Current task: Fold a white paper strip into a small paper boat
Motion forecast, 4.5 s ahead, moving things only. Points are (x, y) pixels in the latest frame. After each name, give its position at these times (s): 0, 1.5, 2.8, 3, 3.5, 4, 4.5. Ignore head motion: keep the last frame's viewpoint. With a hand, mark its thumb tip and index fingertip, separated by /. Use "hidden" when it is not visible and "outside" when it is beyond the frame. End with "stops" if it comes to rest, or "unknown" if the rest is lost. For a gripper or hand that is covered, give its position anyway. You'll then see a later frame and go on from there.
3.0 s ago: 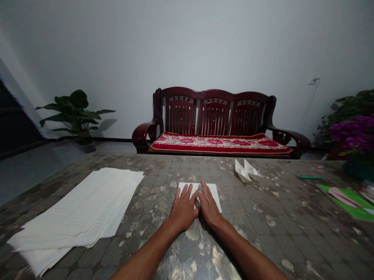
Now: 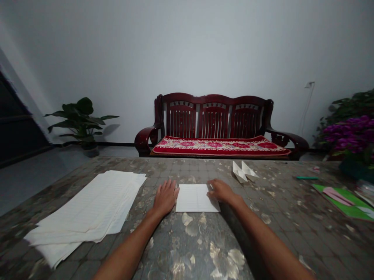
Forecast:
left hand: (176, 190)/(175, 182) (189, 203)/(193, 199) (187, 205)/(188, 210) (186, 205)/(188, 209) stops
right hand: (209, 195)/(206, 185) (212, 201)/(209, 185) (204, 203)/(204, 206) (203, 202)/(207, 210) (201, 200)/(204, 206) stops

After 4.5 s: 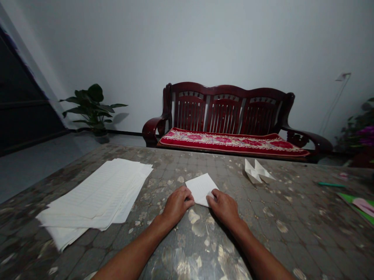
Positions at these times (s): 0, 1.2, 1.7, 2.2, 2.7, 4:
left hand: (191, 202)/(193, 203) (193, 197)/(191, 200) (193, 198)/(192, 200) (193, 198)/(192, 200) (183, 197)/(191, 197) (200, 215)/(205, 207)

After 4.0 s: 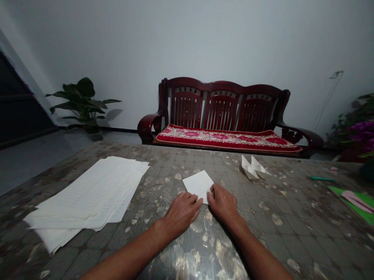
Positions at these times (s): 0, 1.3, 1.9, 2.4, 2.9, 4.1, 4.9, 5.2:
white folded paper sheet: (199, 185) (199, 184) (196, 194) (199, 192) (199, 192) (202, 187) stops
left hand: (198, 212)/(203, 203) (192, 210)/(198, 201) (206, 219)/(209, 212) (185, 208)/(199, 206) (191, 204)/(195, 204) (198, 202)/(205, 203) (201, 196)/(197, 203) (201, 195)/(197, 202)
right hand: (211, 193)/(212, 192) (200, 212)/(200, 193) (216, 202)/(208, 203) (216, 196)/(206, 190) (216, 197)/(206, 190) (211, 207)/(205, 194) (214, 204)/(209, 202) (215, 203)/(213, 206)

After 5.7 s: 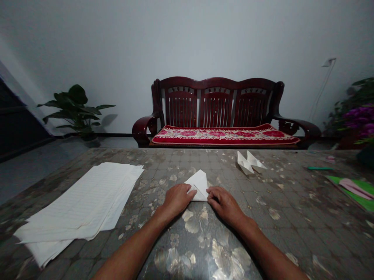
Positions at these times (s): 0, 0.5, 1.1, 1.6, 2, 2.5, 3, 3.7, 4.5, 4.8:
left hand: (194, 191)/(190, 198) (192, 190)/(189, 194) (192, 189)/(190, 189) (190, 187)/(189, 188) (189, 185)/(188, 189) (188, 184)/(188, 188) (189, 184)/(189, 188) (191, 185)/(190, 184) (198, 188)/(200, 187) (201, 188)/(199, 184)
right hand: (210, 200)/(208, 202) (211, 200)/(206, 199) (207, 201)/(199, 197) stops

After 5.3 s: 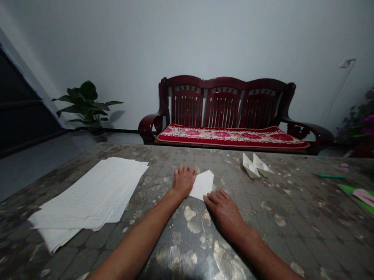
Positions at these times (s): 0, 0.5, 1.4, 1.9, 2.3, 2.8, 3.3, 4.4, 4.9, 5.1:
white folded paper sheet: (202, 184) (202, 182) (201, 184) (201, 186) (204, 187) (199, 194) (197, 187) (202, 189) stops
left hand: (195, 176)/(194, 172) (201, 186)/(204, 180) (204, 213)/(207, 192) (201, 211)/(207, 197) (204, 228)/(210, 200) (202, 226)/(207, 201) (200, 226)/(207, 201) (200, 227)/(208, 203) (204, 220)/(208, 203) (204, 215)/(209, 202)
right hand: (210, 206)/(202, 198) (207, 206)/(202, 199) (211, 192)/(209, 181) (215, 186)/(213, 186) (194, 192)/(187, 187) (188, 172)/(185, 172) (200, 186)/(200, 175) (215, 180)/(211, 177) (215, 184)/(211, 181) (215, 183)/(209, 181)

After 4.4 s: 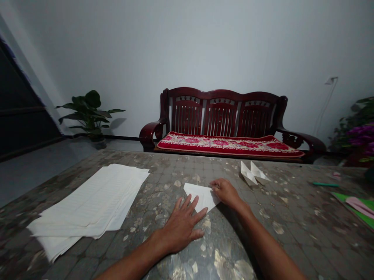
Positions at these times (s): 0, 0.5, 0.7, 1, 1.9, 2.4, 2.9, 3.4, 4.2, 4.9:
left hand: (200, 236)/(207, 211) (204, 228)/(208, 210) (204, 223)/(208, 210) (202, 216)/(208, 208) (200, 209)/(201, 204) (199, 204)/(201, 204) (195, 197)/(198, 183) (192, 191)/(193, 193) (189, 196)/(192, 195) (184, 199)/(190, 195)
right hand: (215, 188)/(210, 185) (214, 191)/(210, 189) (214, 191)/(208, 188) (211, 191)/(207, 189) (211, 189)/(207, 190) (211, 198)/(211, 194) (212, 197)/(210, 195) (214, 197)/(213, 199) (216, 200)/(213, 200) (218, 202)/(214, 201)

